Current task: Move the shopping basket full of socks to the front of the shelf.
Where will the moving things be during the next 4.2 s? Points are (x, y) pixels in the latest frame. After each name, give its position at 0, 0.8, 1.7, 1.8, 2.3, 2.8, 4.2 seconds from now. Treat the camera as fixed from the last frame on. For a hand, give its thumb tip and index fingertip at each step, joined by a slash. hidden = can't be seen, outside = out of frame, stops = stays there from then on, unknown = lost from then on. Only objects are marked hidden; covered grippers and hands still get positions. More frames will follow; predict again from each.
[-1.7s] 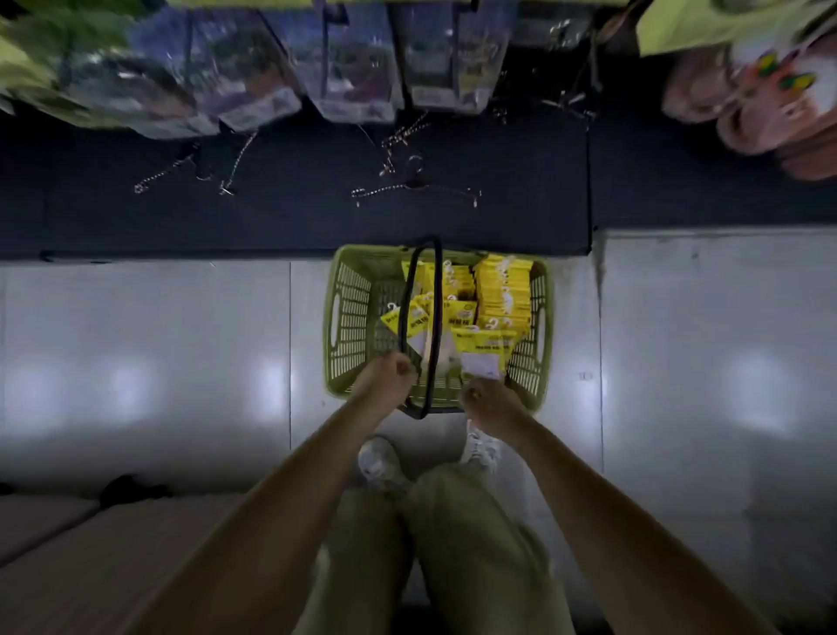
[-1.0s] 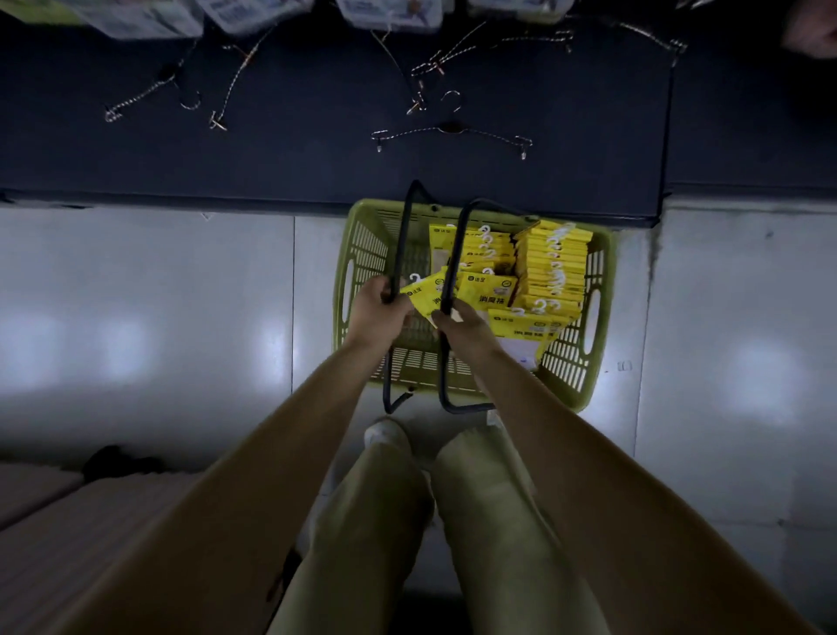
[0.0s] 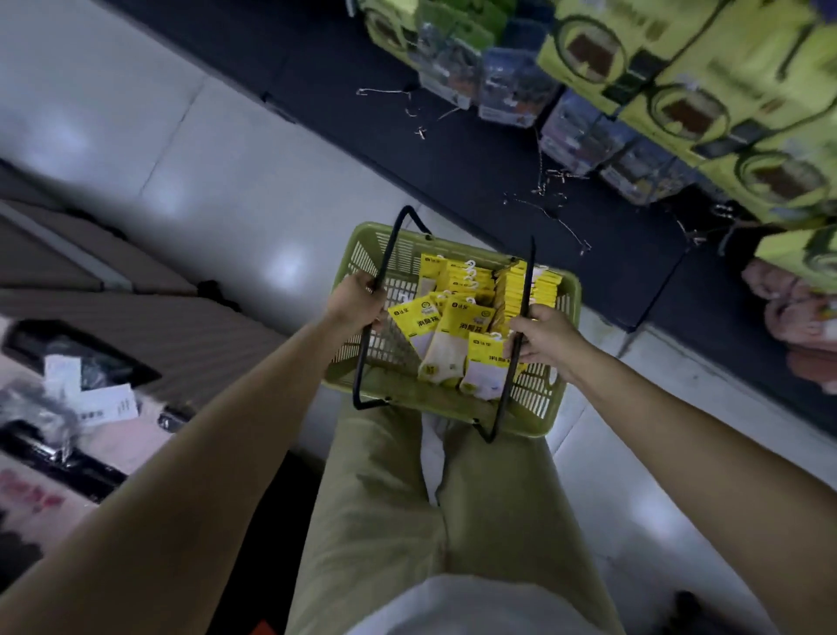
green shopping basket: (451, 330) (121, 92) outside outside outside outside outside
left hand: (375, 287)/(378, 285) (25, 88)/(28, 96) outside outside outside outside outside
right hand: (503, 316)/(506, 319) (147, 15)/(151, 17) outside outside outside outside outside

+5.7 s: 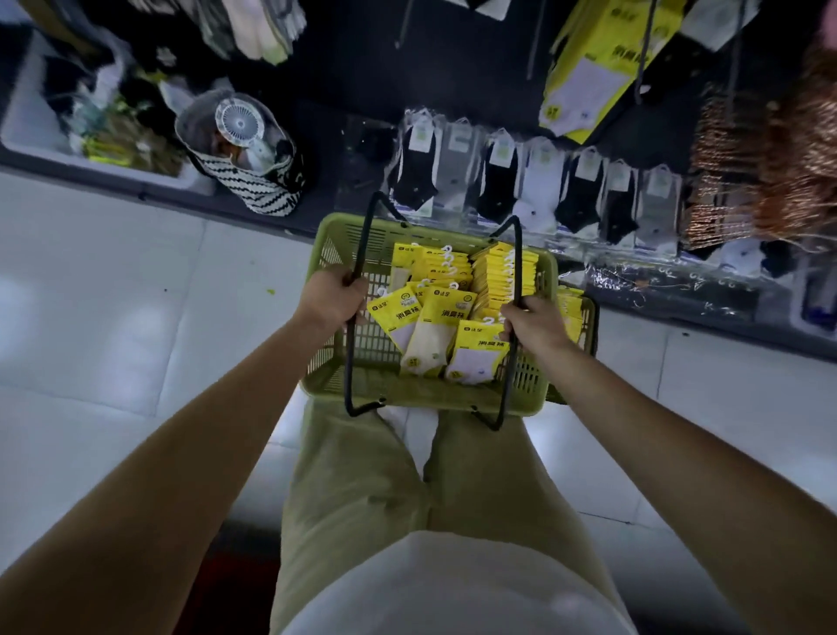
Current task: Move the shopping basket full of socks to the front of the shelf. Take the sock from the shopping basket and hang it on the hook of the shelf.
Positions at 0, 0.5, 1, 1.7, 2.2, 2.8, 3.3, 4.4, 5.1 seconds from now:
green shopping basket: (430, 316) (319, 304) (310, 305) (331, 312) (341, 317) (335, 313) stops
lilac socks on yellow card: (477, 352) (477, 352) (477, 352) (477, 352) (477, 352) (477, 352) (352, 347) (325, 317) (302, 233)
left hand: (361, 280)/(361, 293) (247, 270)/(242, 277) (266, 286)/(265, 292) (292, 273)/(293, 280) (271, 293)/(262, 263) (338, 327)/(331, 301) (374, 321)/(371, 300) (350, 283)/(345, 264) (312, 196)/(313, 168)
right hand: (503, 307)/(504, 315) (388, 308)/(387, 314) (356, 311)/(355, 315) (360, 295)/(360, 293) (402, 335)/(422, 323) (399, 331)/(415, 319) (383, 323)/(402, 304) (357, 286)/(375, 274) (321, 189)/(340, 188)

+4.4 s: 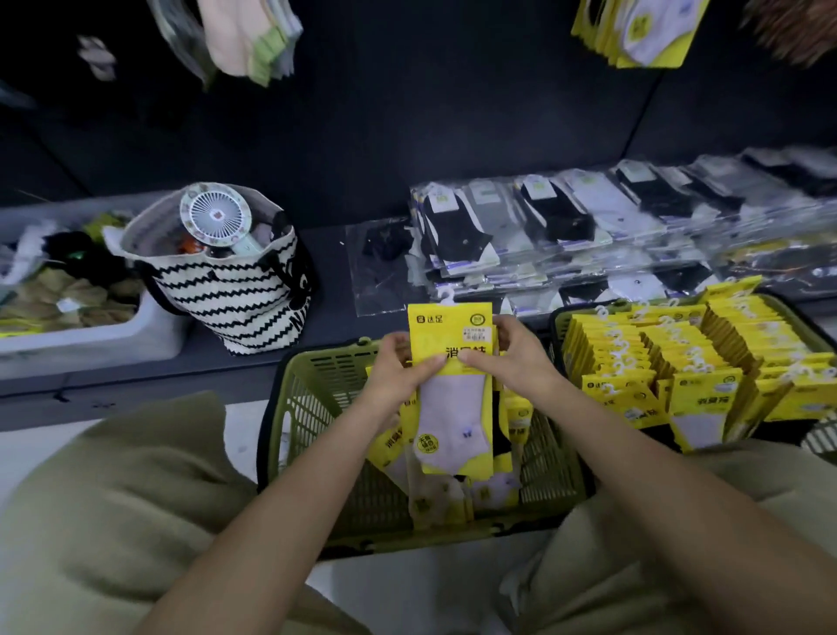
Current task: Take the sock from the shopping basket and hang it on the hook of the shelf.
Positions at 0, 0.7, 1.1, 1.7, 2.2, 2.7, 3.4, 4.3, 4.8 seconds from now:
lilac socks on yellow card: (452, 390) (379, 188) (364, 113) (361, 48) outside outside outside hidden hidden
lilac socks on yellow card: hidden hidden (305, 102) (291, 57) (247, 6) outside (344, 0) outside outside
left hand: (442, 357)/(417, 338) (379, 119)/(358, 121) (319, 25)/(333, 47) outside outside outside outside outside outside
right hand: (457, 354)/(478, 324) (386, 128)/(415, 130) (375, 45)/(380, 34) outside outside outside outside outside outside

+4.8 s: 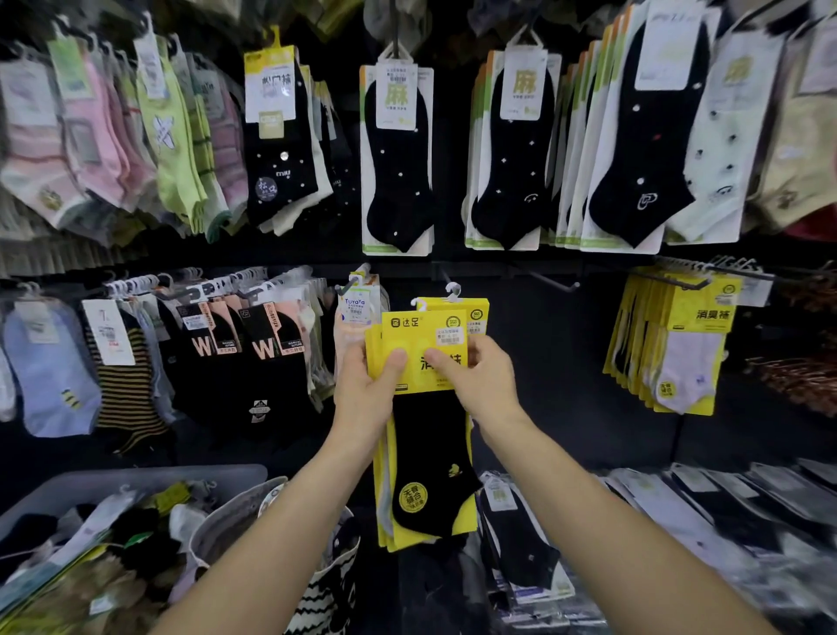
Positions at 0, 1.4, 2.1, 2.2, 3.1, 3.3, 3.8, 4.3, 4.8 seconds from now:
black socks on yellow card: (429, 426) (414, 336) (414, 336) (414, 336) hidden hidden hidden hidden hidden
grey socks on yellow card: hidden (436, 433) (472, 387) (463, 384) (465, 367) (465, 367) hidden hidden hidden
cream socks on yellow card: hidden hidden (387, 442) (382, 438) (411, 436) (446, 418) (462, 394) (468, 383) (468, 383)
black socks on yellow card: hidden hidden hidden hidden hidden (385, 428) (378, 436) (411, 427) (468, 402)
left hand: (397, 348)/(392, 339) (411, 347)/(406, 335) (355, 352)/(361, 345) (352, 350)/(359, 343) (390, 351)/(391, 342) (370, 353)/(377, 342) (347, 357)/(355, 347) (390, 346)/(401, 338) (430, 374)/(431, 352)
right hand: (424, 349)/(443, 345) (439, 355)/(458, 351) (491, 310)/(487, 316) (483, 309)/(481, 314) (437, 347)/(448, 346) (478, 333)/(485, 333) (469, 309)/(475, 305) (469, 329)/(476, 332) (494, 325)/(489, 326)

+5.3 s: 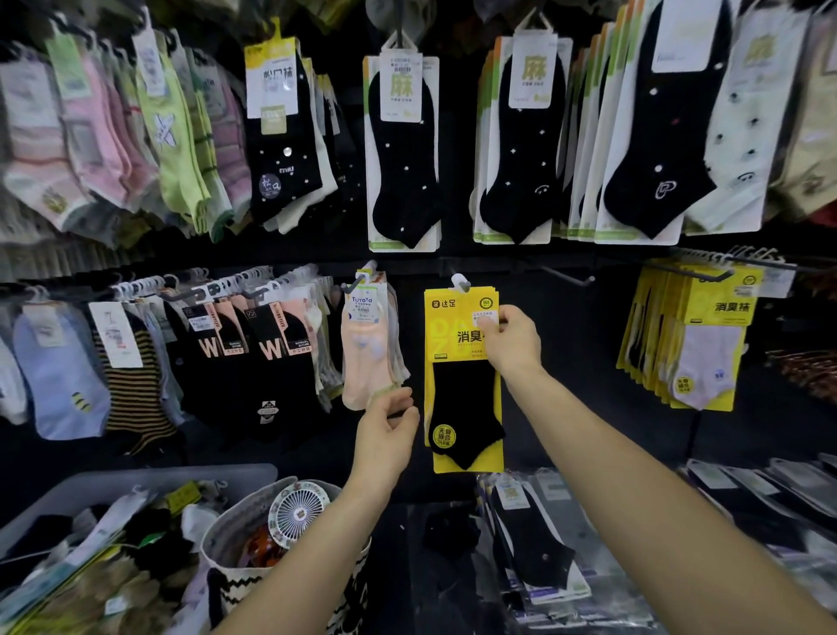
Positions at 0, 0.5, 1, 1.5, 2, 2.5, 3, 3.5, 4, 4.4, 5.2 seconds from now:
cream socks on yellow card: hidden outside outside outside outside outside outside outside (498, 506) (486, 391) (467, 353)
grey socks on yellow card: hidden hidden hidden hidden hidden hidden hidden outside (435, 518) (401, 427) (399, 423)
left hand: (411, 409)/(411, 388) (461, 592)/(465, 577) outside outside outside outside outside (486, 619)/(458, 576) (442, 430)/(432, 419) (388, 356)/(385, 343) (395, 345)/(392, 333)
right hand: (483, 313)/(484, 318) (543, 535)/(551, 536) outside outside outside outside outside (494, 626)/(516, 617) (508, 431)/(502, 434) (501, 327)/(494, 330) (450, 347)/(475, 343)

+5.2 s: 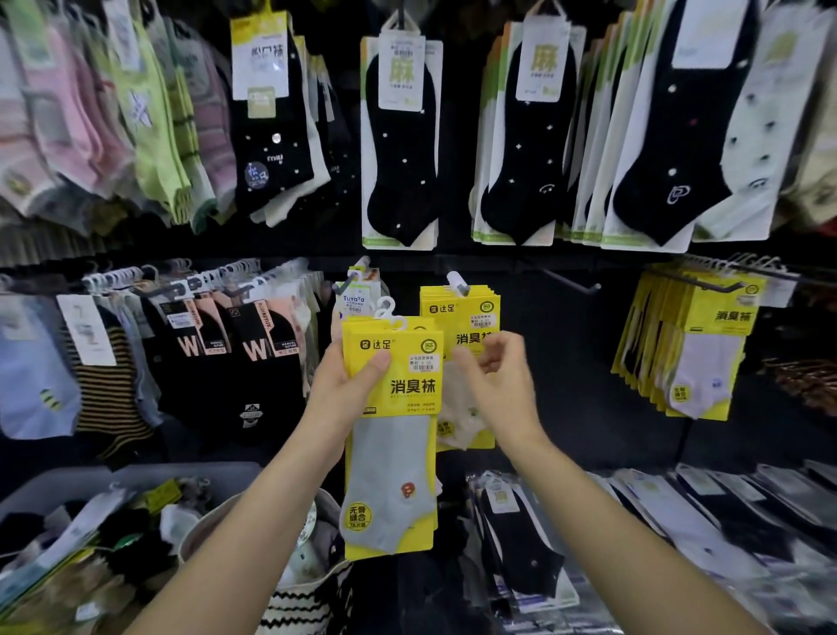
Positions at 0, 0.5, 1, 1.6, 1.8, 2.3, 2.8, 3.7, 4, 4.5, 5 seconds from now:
grey socks on yellow card: (391, 441) (465, 440) (467, 398) (474, 322) (474, 322) hidden hidden hidden hidden hidden hidden
lilac socks on yellow card: hidden (397, 444) (373, 441) (429, 450) (456, 450) (465, 406) (475, 333) (475, 333) (475, 333) hidden hidden
black socks on yellow card: hidden hidden hidden hidden (385, 451) (371, 437) (417, 440) (466, 446) (466, 408) (457, 383) (464, 319)
black socks on yellow card: hidden hidden hidden hidden hidden hidden hidden (408, 458) (405, 431) (370, 446) (449, 448)
left hand: (389, 351)/(386, 337) (385, 353)/(398, 350) (348, 349)/(360, 352) (404, 352)/(411, 347) (395, 355)/(407, 352) (346, 348)/(358, 347) (395, 351)/(403, 349) (439, 382)/(425, 365) (395, 367)/(397, 357) (356, 374)/(354, 364) (452, 376)/(450, 365)
right hand: (446, 353)/(472, 350) (480, 352)/(482, 346) (475, 317)/(479, 315) (441, 356)/(456, 357) (466, 359)/(470, 357) (477, 320)/(478, 321) (451, 357)/(460, 365) (477, 331)/(474, 336) (488, 286)/(484, 290) (489, 283)/(479, 280) (482, 344)/(482, 337)

